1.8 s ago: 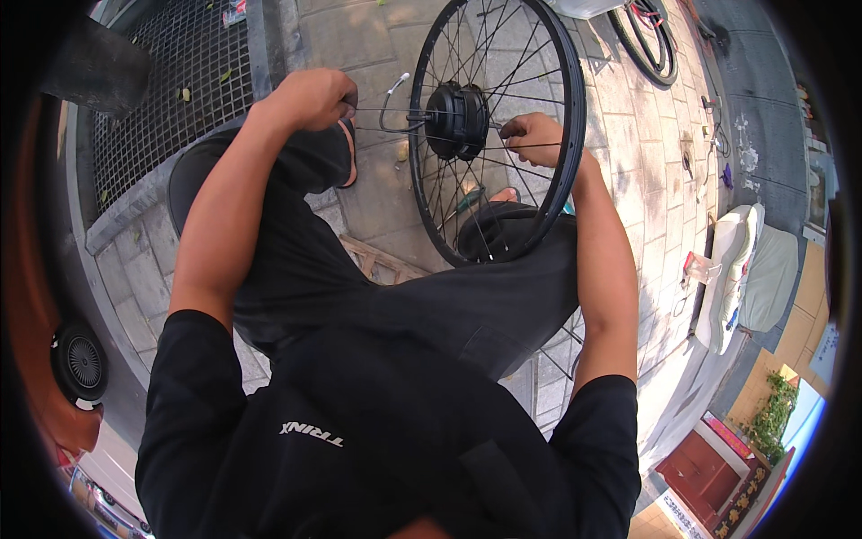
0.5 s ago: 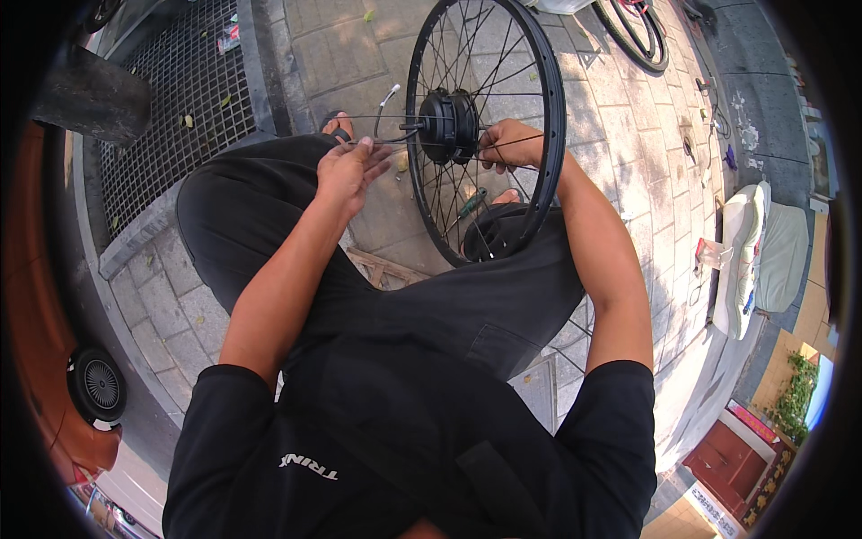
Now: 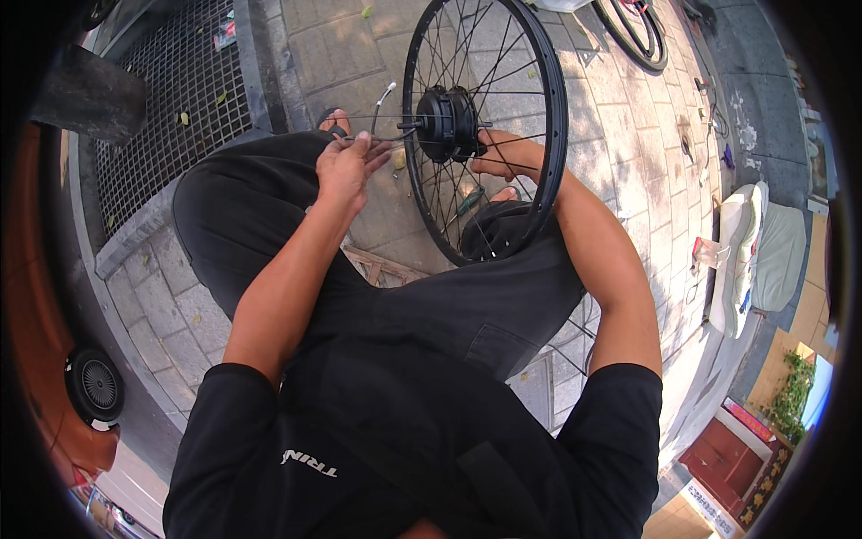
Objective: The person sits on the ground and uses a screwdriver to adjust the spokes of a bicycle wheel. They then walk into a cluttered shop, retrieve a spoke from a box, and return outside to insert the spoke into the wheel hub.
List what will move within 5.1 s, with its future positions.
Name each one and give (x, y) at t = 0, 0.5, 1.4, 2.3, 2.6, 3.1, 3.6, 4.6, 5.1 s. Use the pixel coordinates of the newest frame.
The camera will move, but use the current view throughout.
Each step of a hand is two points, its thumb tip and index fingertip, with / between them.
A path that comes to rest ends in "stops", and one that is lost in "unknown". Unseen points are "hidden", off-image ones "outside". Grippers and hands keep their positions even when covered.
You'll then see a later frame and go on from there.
black bicycle wheel with hub motor: (477, 128) (479, 124) (474, 124) (468, 117) (470, 114) (465, 103) (463, 82) (460, 73) (452, 77)
thin black spoke: (401, 139) (393, 146) (414, 104) (433, 65) (469, 81) (465, 57) (457, 50) (468, 51) (471, 76)
left hand: (364, 132)/(366, 138) (350, 140)/(347, 146) (399, 81)/(397, 91) (440, 48)/(435, 38) (462, 77)/(475, 64) (449, 31)/(458, 46) (443, 40)/(449, 52) (489, 51)/(473, 54) (476, 59)/(475, 66)
right hand: (473, 166)/(483, 157) (475, 168)/(471, 147) (556, 99)/(534, 100) (543, 86)/(519, 92) (523, 62)/(506, 75) (516, 19)/(495, 33) (507, 7)/(488, 31) (512, 8)/(494, 25) (516, 100)/(495, 86)

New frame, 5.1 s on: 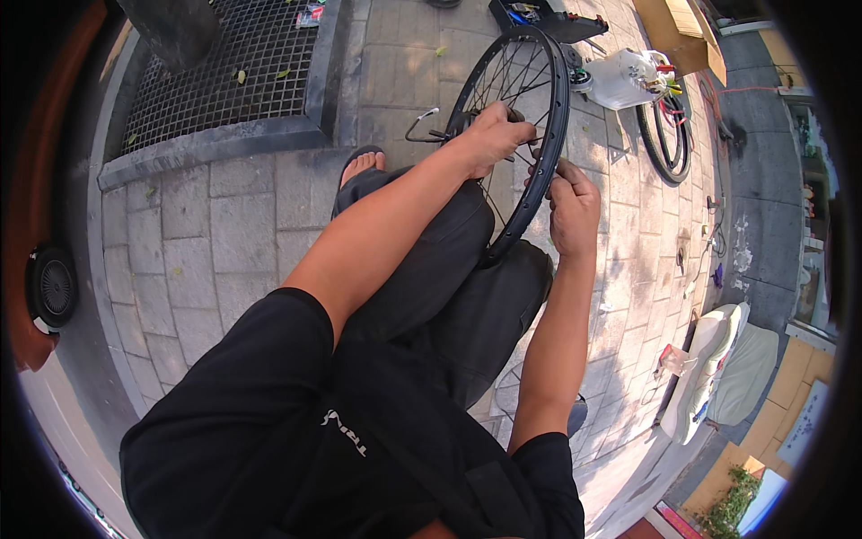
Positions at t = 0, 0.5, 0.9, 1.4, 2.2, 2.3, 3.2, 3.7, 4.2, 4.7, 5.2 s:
black bicycle wheel with hub motor: (504, 141) (513, 146) (522, 145) (517, 145) (493, 150) (492, 149) (498, 151) (490, 139) (498, 149) (486, 157) (483, 156)
left hand: (529, 133)/(525, 138) (521, 132)/(514, 148) (547, 168)/(543, 181) (531, 162)/(538, 173) (527, 184)/(521, 194) (528, 183)/(522, 194) (522, 165)/(526, 180) (501, 154)/(508, 173) (496, 161)/(503, 169) (496, 149)/(495, 151) (533, 91)/(493, 109)
right hand: (552, 179)/(538, 162) (528, 182)/(541, 177) (536, 182)/(552, 182) (531, 180)/(548, 169) (537, 166)/(541, 168) (536, 164)/(542, 167) (560, 171)/(544, 179) (520, 186)/(516, 199) (511, 183)/(503, 191) (501, 197)/(504, 183) (535, 149)/(525, 149)

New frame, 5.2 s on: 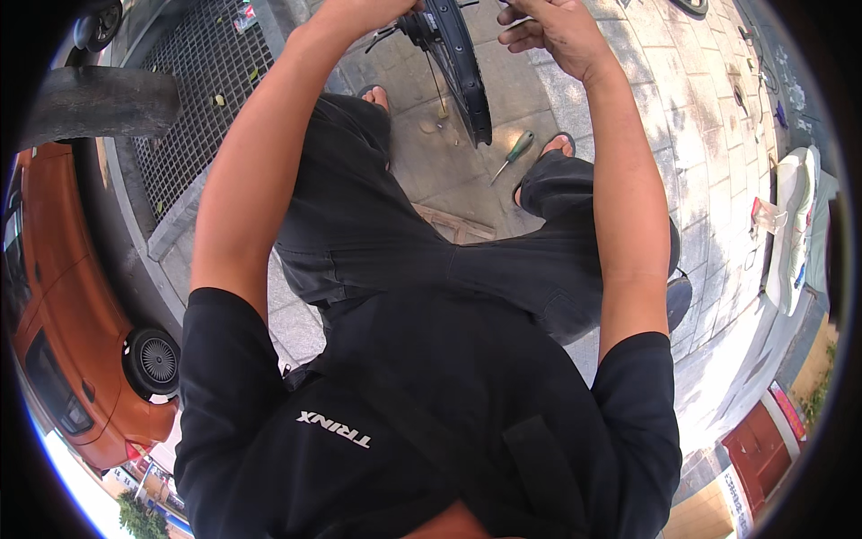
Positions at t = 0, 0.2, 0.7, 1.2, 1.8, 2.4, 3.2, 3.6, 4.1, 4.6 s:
black bicycle wheel with hub motor: (447, 40) (444, 29) outside outside (458, 6) (466, 22) (463, 20) stops
left hand: outside outside outside outside (502, 5)/(513, 20) (511, 75)/(530, 45) (517, 73)/(539, 42) (519, 73)/(541, 41) (522, 60)/(537, 25) (527, 48)/(546, 27)
right hand: (509, 9)/(502, 15) (501, 113)/(505, 111) (453, 165)/(454, 157) (492, 144)/(498, 142) (534, 44)/(537, 39) (536, 57)/(541, 43) (534, 51)/(533, 43) (538, 48)/(536, 36) (549, 39)/(543, 20) (551, 30)/(545, 13)

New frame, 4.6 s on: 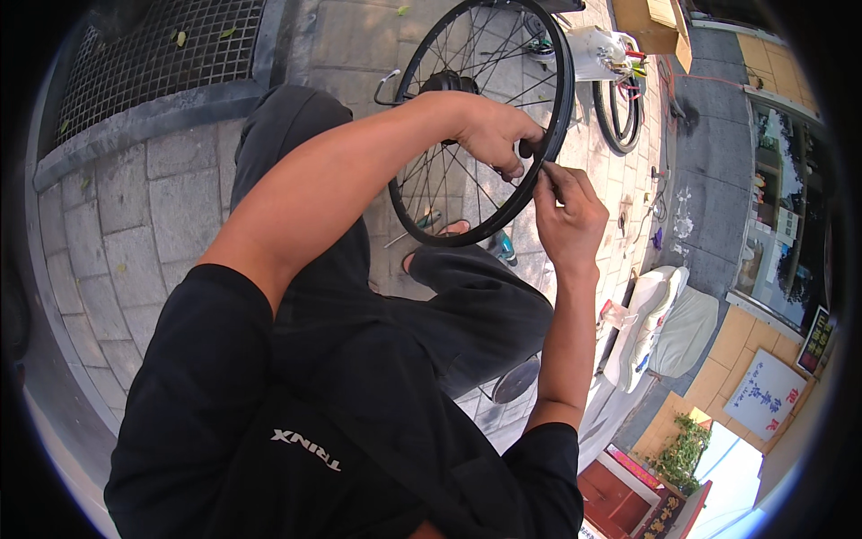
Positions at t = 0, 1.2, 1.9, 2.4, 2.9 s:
black bicycle wheel with hub motor: (474, 116) (473, 111) (469, 99) (478, 98) (471, 168)
left hand: (512, 173)/(529, 159) (529, 159)/(534, 156) (520, 139)/(528, 136) (515, 124)/(519, 125) (532, 135)/(522, 135)
right hand: (544, 175)/(548, 163) (552, 174)/(553, 161) (543, 166)/(561, 145) (520, 155)/(543, 132) (552, 170)/(562, 146)

